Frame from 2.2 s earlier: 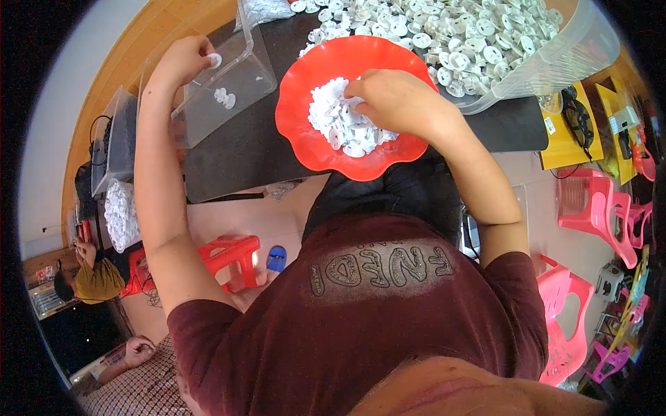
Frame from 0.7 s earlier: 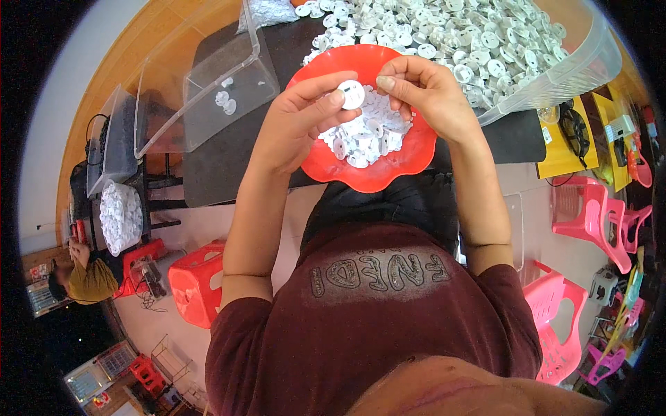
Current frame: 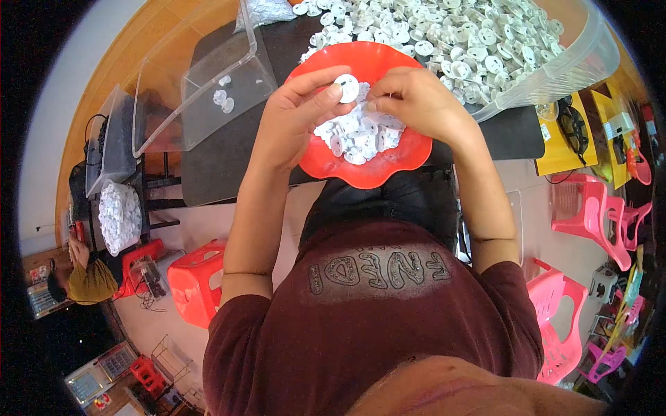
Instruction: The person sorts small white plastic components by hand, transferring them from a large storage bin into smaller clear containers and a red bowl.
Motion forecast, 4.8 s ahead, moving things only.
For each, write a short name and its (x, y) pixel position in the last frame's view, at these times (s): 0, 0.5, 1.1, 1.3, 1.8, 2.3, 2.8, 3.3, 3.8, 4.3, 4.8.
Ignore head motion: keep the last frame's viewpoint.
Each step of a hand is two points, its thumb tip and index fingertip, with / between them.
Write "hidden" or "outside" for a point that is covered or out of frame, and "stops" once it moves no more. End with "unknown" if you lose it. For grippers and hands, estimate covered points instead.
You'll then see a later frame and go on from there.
white plastic disc: (346, 88) (352, 92) (371, 104) (375, 104) (372, 100) (369, 89) (370, 86) (368, 80) (367, 86) (375, 87) (378, 89)
left hand: (336, 90)/(344, 71) (341, 92)/(350, 76) (365, 106)/(371, 80) (373, 116)/(378, 82) (369, 115)/(370, 82) (367, 108)/(360, 71) (374, 109)/(363, 70) (368, 98)/(358, 66) (367, 102)/(362, 71) (380, 110)/(368, 72) (380, 111)/(371, 73)
right hand: (380, 103)/(374, 99) (387, 91)/(379, 85) (385, 87)/(378, 72) (391, 78)/(389, 69) (393, 84)/(388, 80) (386, 99)/(389, 89) (387, 97)/(387, 90) (387, 94)/(384, 85) (387, 97)/(386, 92) (393, 98)/(396, 93) (403, 93)/(393, 85)

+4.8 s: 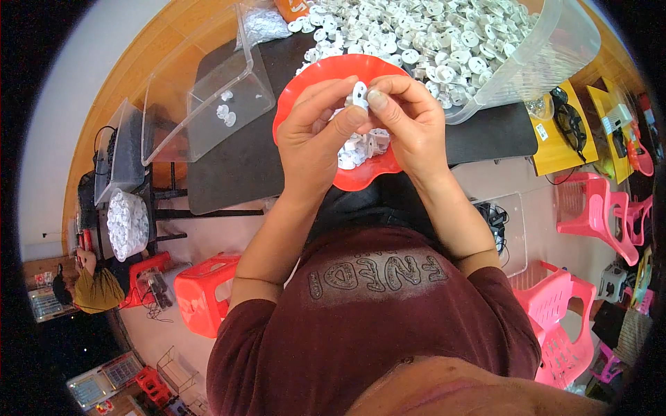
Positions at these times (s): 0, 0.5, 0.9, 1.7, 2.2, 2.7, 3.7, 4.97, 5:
white plastic disc: (360, 96) (201, 54) (254, 84) stops
left hand: (359, 115)/(350, 81) (203, 56)/(200, 42) (226, 56)/(227, 40) (377, 51)/(350, 40) (373, 37)/(368, 13) (356, 31)/(354, 20) (396, 58)/(381, 12) (330, 111)/(337, 93) (330, 107)/(336, 91)
right hand: (379, 96)/(371, 90) (373, 118)/(369, 115) (373, 108)/(366, 103) (397, 61)/(398, 56) (395, 68)/(394, 62) (381, 96)/(377, 91) (376, 100)/(376, 95) (383, 123)/(378, 117) (384, 123)/(379, 117)

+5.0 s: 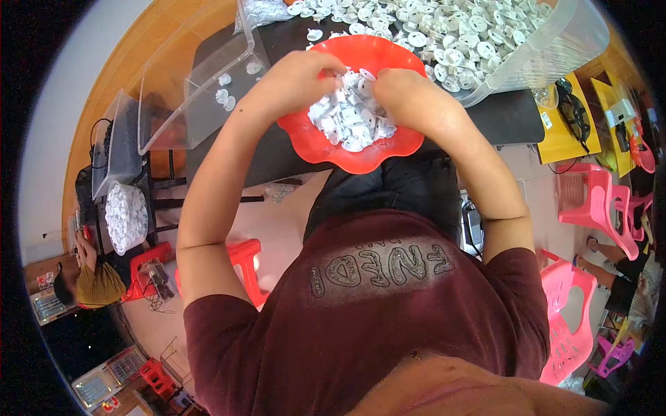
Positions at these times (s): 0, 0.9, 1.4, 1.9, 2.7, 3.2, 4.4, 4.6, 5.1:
white plastic disc: (337, 79) (339, 63) (348, 73) (353, 74) (361, 78) (263, 41) (232, 75) stops
left hand: (335, 89)/(340, 72) (337, 74)/(338, 57) (344, 91)/(346, 58) (353, 92)/(346, 55) (358, 96)/(355, 60) (262, 54)/(249, 27) (347, 99)/(339, 88) (345, 91)/(336, 83) (355, 75)/(365, 80)
right hand: (390, 105)/(385, 100) (384, 77)/(378, 69) (375, 75)/(370, 66) (370, 77)/(368, 69) (382, 74)/(371, 68) (392, 63)/(381, 63) (383, 93)/(381, 88) (377, 83)/(368, 78) (373, 74)/(361, 63)

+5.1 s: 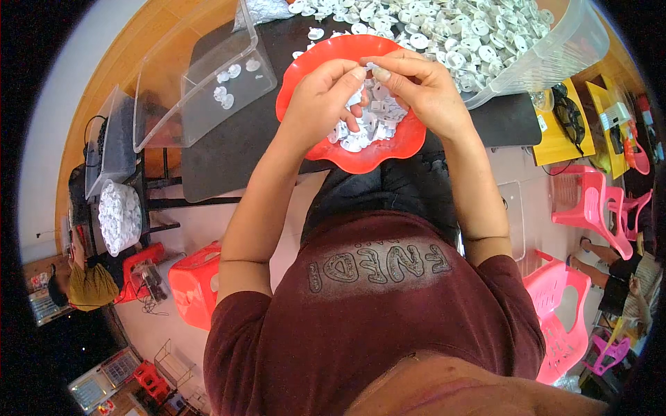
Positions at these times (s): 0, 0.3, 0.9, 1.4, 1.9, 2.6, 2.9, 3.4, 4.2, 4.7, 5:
small white plastic pin: (370, 67) (373, 68) (373, 70) (374, 67) (382, 72) (416, 60) (403, 78) (404, 83) (396, 81) (400, 77) (391, 82)
left hand: (360, 74)/(370, 80) (364, 76)/(372, 83) (364, 85)/(365, 79) (359, 73)/(371, 79) (361, 87)/(367, 65) (383, 110)/(389, 96) (385, 105)/(387, 79) (377, 97)/(378, 70) (378, 103)/(374, 71) (371, 100)/(368, 71) (373, 100)/(369, 70)
right hand: (379, 74)/(367, 62) (379, 78)/(371, 67) (375, 77)/(372, 71) (380, 73)/(373, 69) (378, 79)/(379, 71) (407, 66)/(405, 61) (396, 86)/(395, 80) (392, 90)/(392, 83) (388, 87)/(388, 81) (393, 83)/(386, 76) (383, 87)/(379, 81)

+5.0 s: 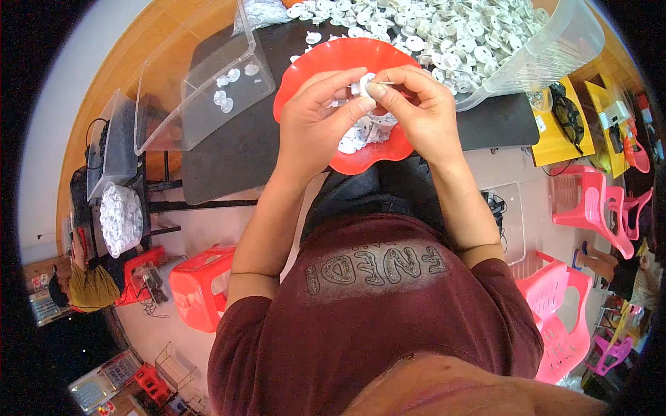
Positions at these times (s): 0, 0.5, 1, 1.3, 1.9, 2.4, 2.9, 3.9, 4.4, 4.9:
white plastic disc: (367, 87) (365, 88) (209, 41) (245, 84) stops
small white plastic pin: hidden hidden hidden hidden (384, 76) (384, 58) (387, 59) (406, 48) (401, 65) (387, 85)
left hand: (367, 103)/(363, 74) (367, 103)/(364, 73) (211, 44)/(209, 31) (220, 49)/(223, 38) (371, 78)/(383, 65) (375, 66)/(382, 53) (375, 64)/(378, 51) (378, 52)/(379, 50) (377, 90)/(377, 69) (373, 103)/(374, 68)
right hand: (376, 89)/(373, 84) (377, 86)/(372, 80) (388, 84)/(384, 71) (378, 89)/(374, 81) (393, 77)/(382, 100) (399, 57)/(374, 68) (401, 56)/(376, 65) (417, 53)/(404, 56) (412, 69)/(406, 69) (394, 87)/(394, 81)

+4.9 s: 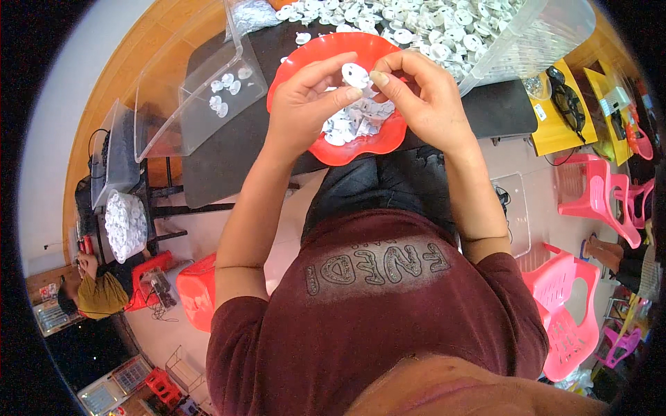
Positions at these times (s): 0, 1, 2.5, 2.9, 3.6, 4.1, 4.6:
white plastic disc: (356, 76) (344, 87) (220, 90) stops
left hand: (359, 97)/(358, 62) (346, 109)/(347, 66) (256, 29)/(255, 19) (333, 84)/(331, 75) (319, 73)/(326, 61) (303, 67)/(326, 61) (317, 75)/(335, 65)
right hand: (378, 79)/(379, 73) (362, 94)/(361, 87) (386, 99)/(381, 96) (383, 101)/(378, 95) (376, 86)/(370, 81) (371, 94)/(368, 90) (359, 84)/(364, 78)

